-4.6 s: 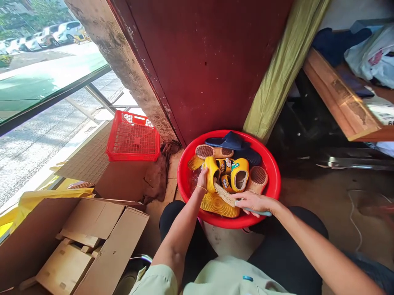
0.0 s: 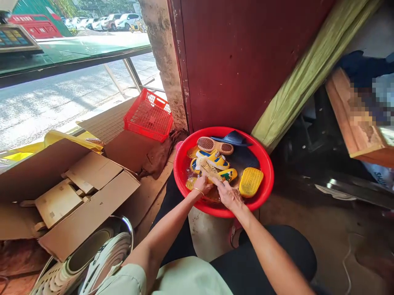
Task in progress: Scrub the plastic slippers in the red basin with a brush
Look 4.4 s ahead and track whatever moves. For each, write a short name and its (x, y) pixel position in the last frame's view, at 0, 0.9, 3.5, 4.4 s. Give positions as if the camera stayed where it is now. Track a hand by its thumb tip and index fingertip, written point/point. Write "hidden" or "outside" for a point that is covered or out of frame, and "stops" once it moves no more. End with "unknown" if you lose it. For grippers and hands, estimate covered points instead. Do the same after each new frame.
scrub brush with light blue handle: (211, 174) (208, 173) (225, 192) (229, 190)
yellow slipper with green cartoon strap: (225, 175) (219, 174) (219, 167) (220, 170)
left hand: (212, 185)/(210, 180) (207, 179)/(209, 172) (215, 174)/(213, 168) (219, 179)/(217, 172)
right hand: (221, 189)/(214, 177) (218, 187)/(213, 175) (225, 193)/(221, 183) (227, 189)/(223, 183)

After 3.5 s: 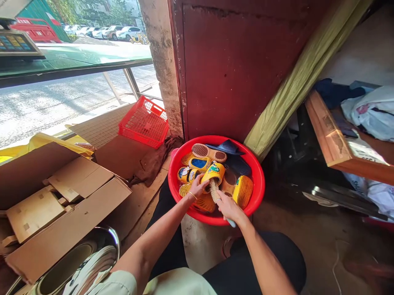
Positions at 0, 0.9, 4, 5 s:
scrub brush with light blue handle: (219, 199) (223, 197) (245, 173) (237, 163)
yellow slipper with green cartoon strap: (213, 174) (214, 177) hidden (232, 195)
right hand: (219, 200)/(215, 190) (221, 196)/(217, 190) (235, 174)/(240, 170) (233, 180)/(238, 166)

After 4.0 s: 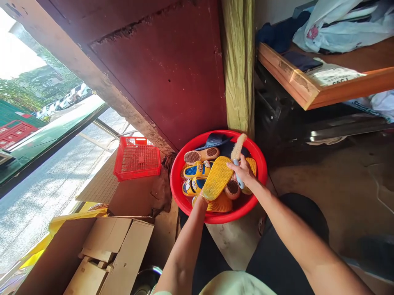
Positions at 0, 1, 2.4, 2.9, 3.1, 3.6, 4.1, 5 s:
scrub brush with light blue handle: (237, 157) (226, 152) (215, 182) (210, 178) (208, 181) (211, 183) (228, 178) (224, 171)
yellow slipper with green cartoon strap: hidden (238, 182) (236, 173) stops
yellow slipper with blue insole: (193, 187) (193, 187) (205, 176) (207, 176) (210, 176) (208, 175) (205, 177) (202, 177)
right hand: (227, 164)/(232, 156) (231, 169)/(229, 153) (227, 194)/(217, 188) (220, 194)/(213, 185) (222, 196)/(212, 187) (224, 196)/(214, 190) (238, 188)/(228, 181) (232, 182)/(225, 172)

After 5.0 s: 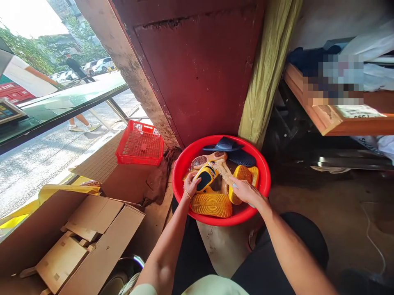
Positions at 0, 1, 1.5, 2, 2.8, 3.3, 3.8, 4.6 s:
scrub brush with light blue handle: (228, 175) (219, 193) (218, 193) (218, 186) (262, 168) (229, 181) (228, 182) (236, 177)
yellow slipper with green and white cartoon strap: (211, 205) (211, 205) (211, 205) (211, 205) (211, 205) (211, 205) (215, 205) (221, 182)
yellow slipper with blue insole: (205, 176) (206, 174) (206, 173) (202, 173) (247, 169) (239, 168) stops
left hand: (200, 178)/(197, 173) (208, 181)/(207, 176) (206, 181)/(205, 174) (205, 180)/(204, 177) (251, 173)/(247, 168) (214, 215)/(217, 197) (211, 207)/(214, 198) (214, 185)/(216, 176)
right hand: (235, 188)/(229, 177) (218, 195)/(214, 194) (219, 197)/(210, 193) (223, 197)/(214, 189) (260, 176)/(259, 166) (240, 193)/(232, 182) (239, 193)/(231, 183) (239, 185)/(235, 176)

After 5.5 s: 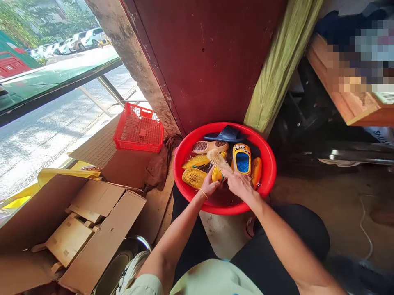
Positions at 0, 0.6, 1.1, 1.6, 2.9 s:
scrub brush with light blue handle: (221, 164) (235, 160) (240, 175) (240, 182) (249, 185)
yellow slipper with green and white cartoon strap: (217, 171) (211, 166) (212, 174) (222, 181) (213, 173)
left hand: (222, 182)/(219, 168) (204, 168)/(205, 166) (199, 162)/(210, 168) (208, 166)/(214, 172) (198, 164)/(199, 165)
right hand: (229, 180)/(222, 170) (244, 176)/(237, 165) (259, 181)/(249, 178) (245, 186)/(235, 183) (256, 189)/(249, 186)

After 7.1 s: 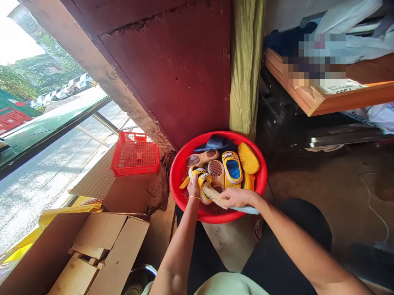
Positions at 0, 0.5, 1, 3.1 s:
scrub brush with light blue handle: (223, 202) (214, 171) (223, 166) (217, 188)
yellow slipper with blue insole: (202, 184) (206, 185) (211, 186) (205, 182)
right hand: (225, 207)/(225, 210) (222, 183)/(215, 174) (230, 178)/(224, 170) (223, 195)/(216, 192)

